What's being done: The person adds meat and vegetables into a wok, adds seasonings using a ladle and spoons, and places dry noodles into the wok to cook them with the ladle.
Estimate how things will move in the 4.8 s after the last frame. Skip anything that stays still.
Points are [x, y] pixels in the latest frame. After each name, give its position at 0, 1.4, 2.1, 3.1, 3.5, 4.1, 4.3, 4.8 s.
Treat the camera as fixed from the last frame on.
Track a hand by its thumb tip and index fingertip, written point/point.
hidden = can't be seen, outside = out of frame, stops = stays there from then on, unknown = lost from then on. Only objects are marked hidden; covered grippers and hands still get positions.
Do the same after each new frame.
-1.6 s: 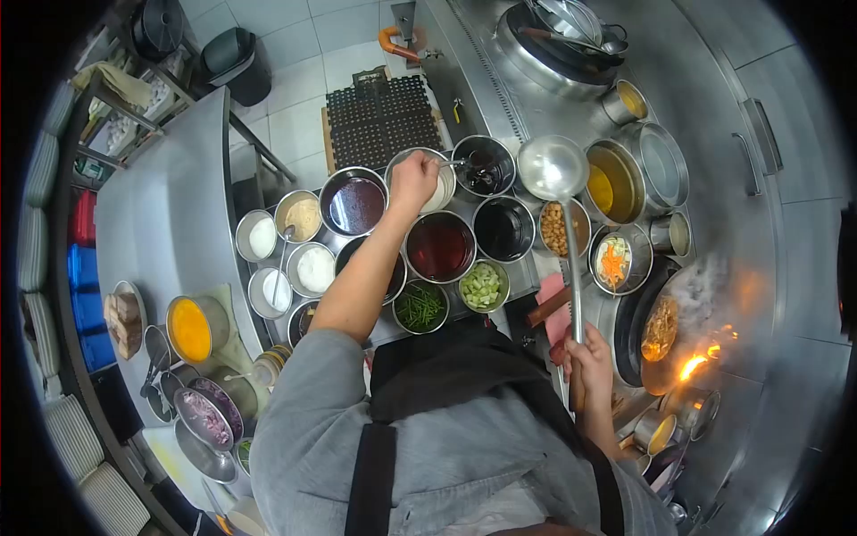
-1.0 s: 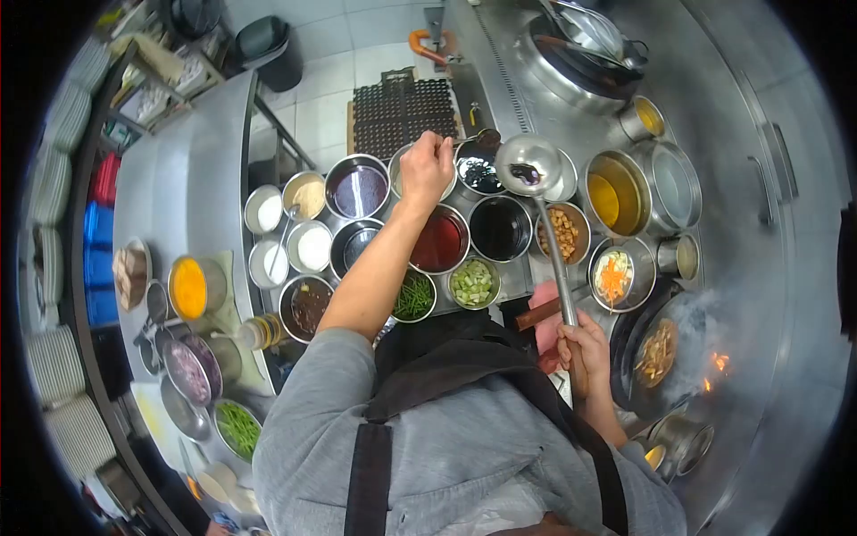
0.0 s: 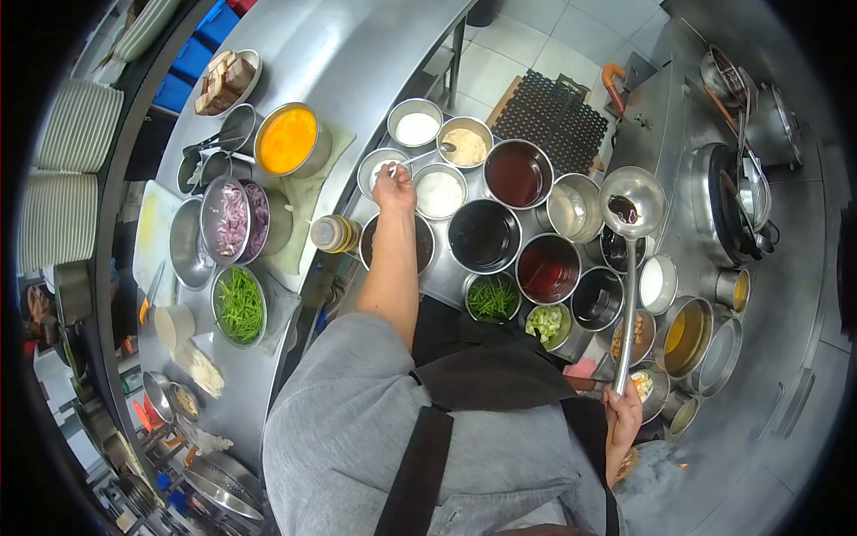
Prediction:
long steel ladle with wooden handle: [631, 281] [617, 268] [599, 253] [566, 236] [552, 238] stops
long thin steel seasoning spoon: [423, 155] [407, 118] [410, 127] [435, 115] [402, 113] [408, 124] [404, 122] [447, 128]
left hand: [384, 164]/[390, 163] [398, 115]/[398, 113] [385, 119]/[391, 122] [395, 110]/[404, 110] [378, 111]/[384, 112] [389, 119]/[393, 121] [383, 118]/[387, 120] [428, 121]/[433, 123]
right hand: [614, 394]/[614, 369] [604, 371]/[606, 345] [592, 365]/[594, 341] [574, 350]/[577, 320] [564, 353]/[566, 322] [566, 355]/[567, 326] [565, 353]/[568, 324] [559, 349]/[562, 320]

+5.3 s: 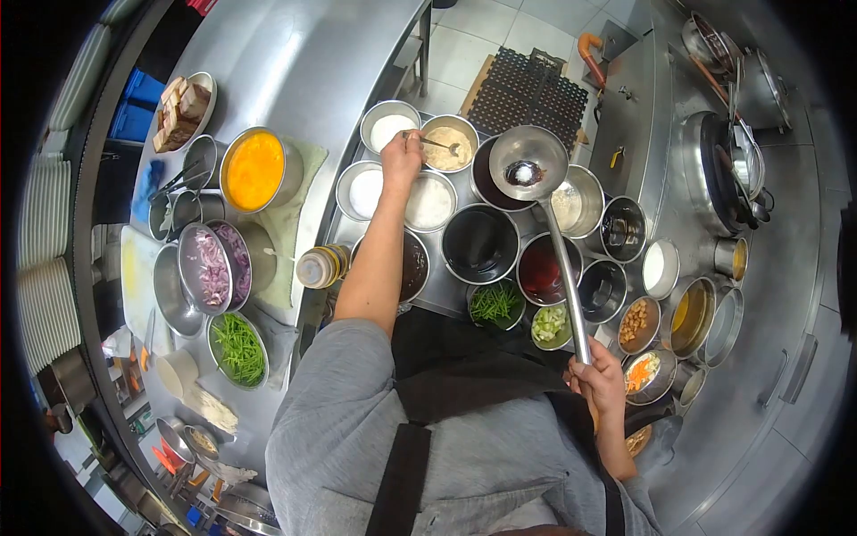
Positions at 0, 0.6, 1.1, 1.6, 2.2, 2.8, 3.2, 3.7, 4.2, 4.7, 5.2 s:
long steel ladle with wooden handle: [560, 247] [561, 247] [564, 247] [548, 258] [544, 258] [542, 258] [535, 262] [539, 263] [528, 263] [553, 277] [644, 457]
long thin steel seasoning spoon: [437, 143] [436, 143] [437, 142] [411, 191] [418, 205] [407, 206] [409, 195] [420, 206] [349, 188] [359, 184] hidden
left hand: [416, 134]/[421, 137] [411, 134]/[418, 137] [409, 134]/[416, 136] [388, 186]/[393, 184] [399, 200]/[405, 200] [376, 196]/[384, 197] [385, 190]/[391, 188] [399, 197]/[405, 198] [332, 185]/[332, 180] [338, 170]/[336, 170] [345, 164]/[341, 164]
right hand: [575, 368]/[577, 334] [577, 368]/[578, 333] [577, 369]/[579, 334] [569, 377]/[570, 340] [566, 379]/[568, 342] [564, 378]/[565, 343] [558, 383]/[562, 345] [560, 385]/[563, 348] [555, 384]/[557, 348] [561, 397]/[561, 363] [598, 500]/[607, 478]

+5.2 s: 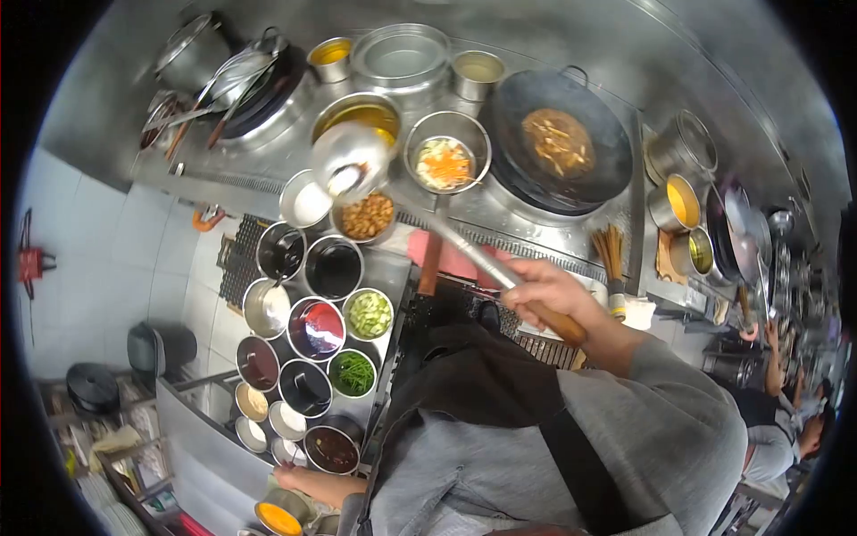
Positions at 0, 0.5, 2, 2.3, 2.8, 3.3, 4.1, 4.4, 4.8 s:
long steel ladle with wooden handle: [442, 229] [616, 172] [619, 173] [617, 180] [627, 186] [618, 185] [640, 188] [634, 187] [616, 176]
left hand: [274, 465]/[277, 466] [424, 332]/[421, 320] [426, 370]/[422, 367] [433, 349]/[429, 347] [436, 356]/[425, 354] [431, 350]/[424, 350] stops
right hand: [510, 297]/[488, 274] [621, 217]/[623, 204] [627, 220]/[628, 210] [624, 220]/[620, 216] [635, 232]/[627, 217] [626, 223]/[623, 223] [647, 236]/[651, 218] [635, 229]/[640, 213] [628, 231]/[622, 218]

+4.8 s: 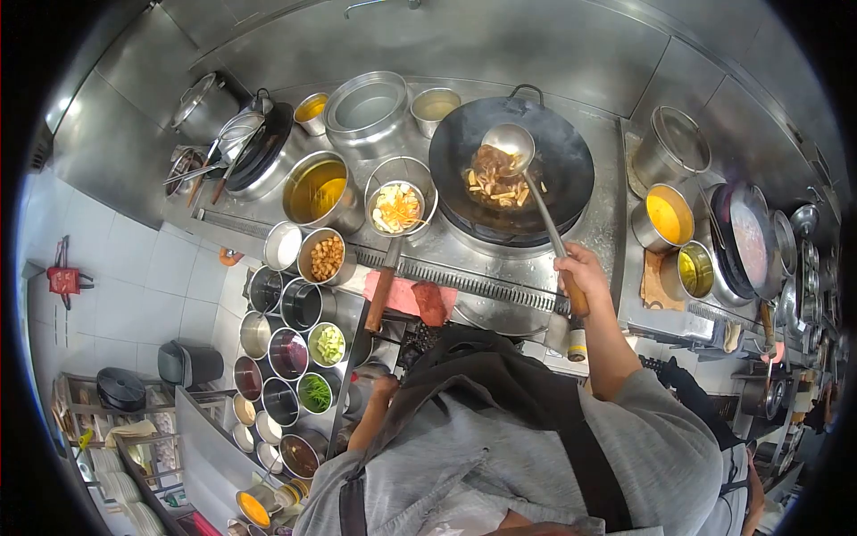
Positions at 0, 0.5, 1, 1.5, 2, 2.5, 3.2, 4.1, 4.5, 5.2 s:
long steel ladle with wooden handle: [540, 201] [555, 218] [551, 204] hidden hidden hidden hidden hidden hidden hidden
left hand: [399, 385]/[396, 385] [398, 388]/[395, 387] [420, 404]/[420, 403] outside outside outside outside outside stops
right hand: [556, 263]/[555, 248] [584, 292]/[586, 264] [578, 266]/[576, 239] [295, 430]/[272, 459] [356, 480]/[369, 474] [335, 495]/[341, 490] [359, 490]/[364, 484] outside outside outside

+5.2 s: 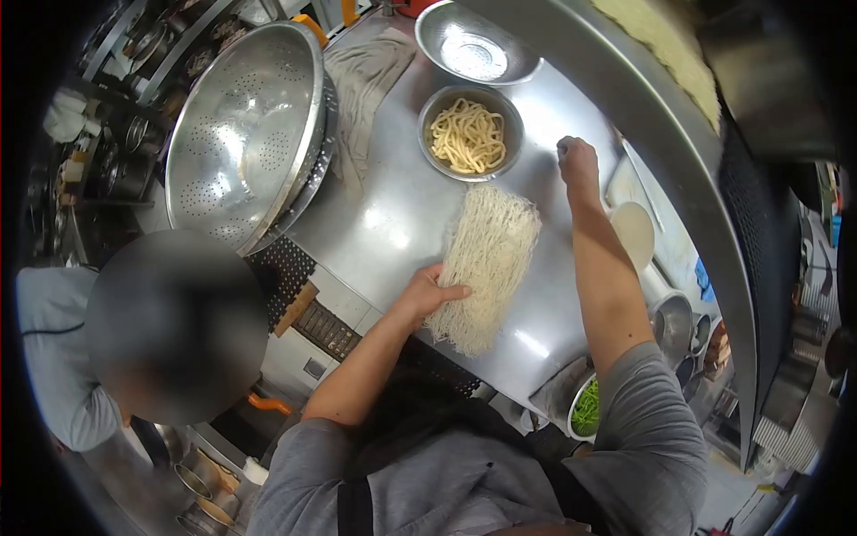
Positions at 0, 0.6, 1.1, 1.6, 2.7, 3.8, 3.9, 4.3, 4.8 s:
block of dry white noodles: [485, 268] [492, 309] [559, 459] outside outside outside outside outside outside
left hand: [469, 293]/[469, 274] [474, 332]/[478, 307] [534, 483]/[552, 457] outside/[536, 533] outside outside outside outside outside
right hand: [565, 145]/[560, 141] [593, 378]/[598, 364] [476, 535]/[481, 529] outside outside outside outside outside outside

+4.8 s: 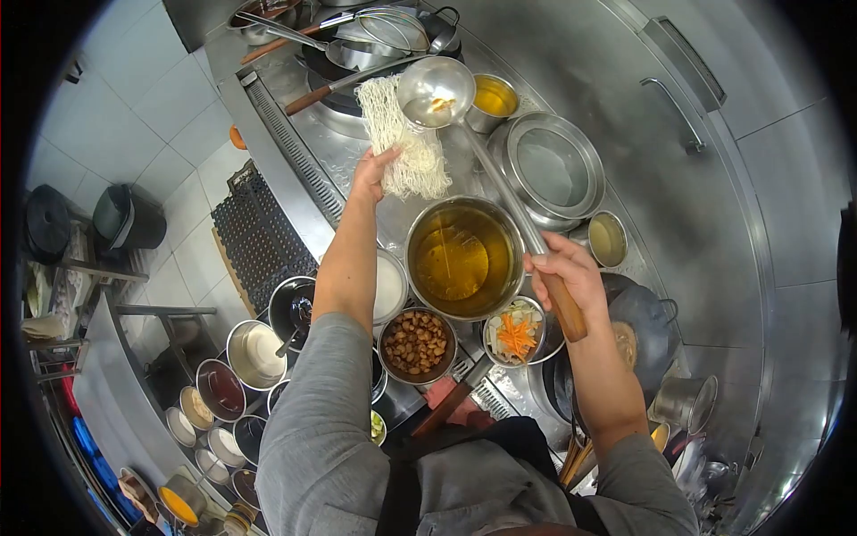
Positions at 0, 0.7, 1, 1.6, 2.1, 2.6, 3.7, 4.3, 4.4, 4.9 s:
long steel ladle with wooden handle: [498, 181] [517, 175] [584, 213] [548, 202] [613, 238] [655, 369] [616, 453] [629, 458] [632, 457] [617, 460]
block of dry white noodles: [403, 139] [396, 139] [394, 144] [403, 145] [376, 146] [387, 133] [656, 342] [631, 369] [629, 370] [623, 398]
left hand: [400, 148]/[394, 139] [394, 154]/[390, 145] [391, 158]/[387, 147] [398, 158]/[395, 149] [373, 161]/[368, 151] [378, 148]/[373, 134] [646, 361]/[647, 342] [613, 387]/[615, 373] [608, 388]/[612, 376] [627, 395]/[630, 376]
right hand: [540, 257]/[524, 237] [541, 260]/[544, 230] [583, 273]/[589, 256] [573, 275]/[566, 254] [607, 320]/[615, 292] [627, 426]/[637, 408] [582, 509]/[602, 495] [590, 509]/[608, 495] [594, 506]/[611, 492] [589, 508]/[604, 493]

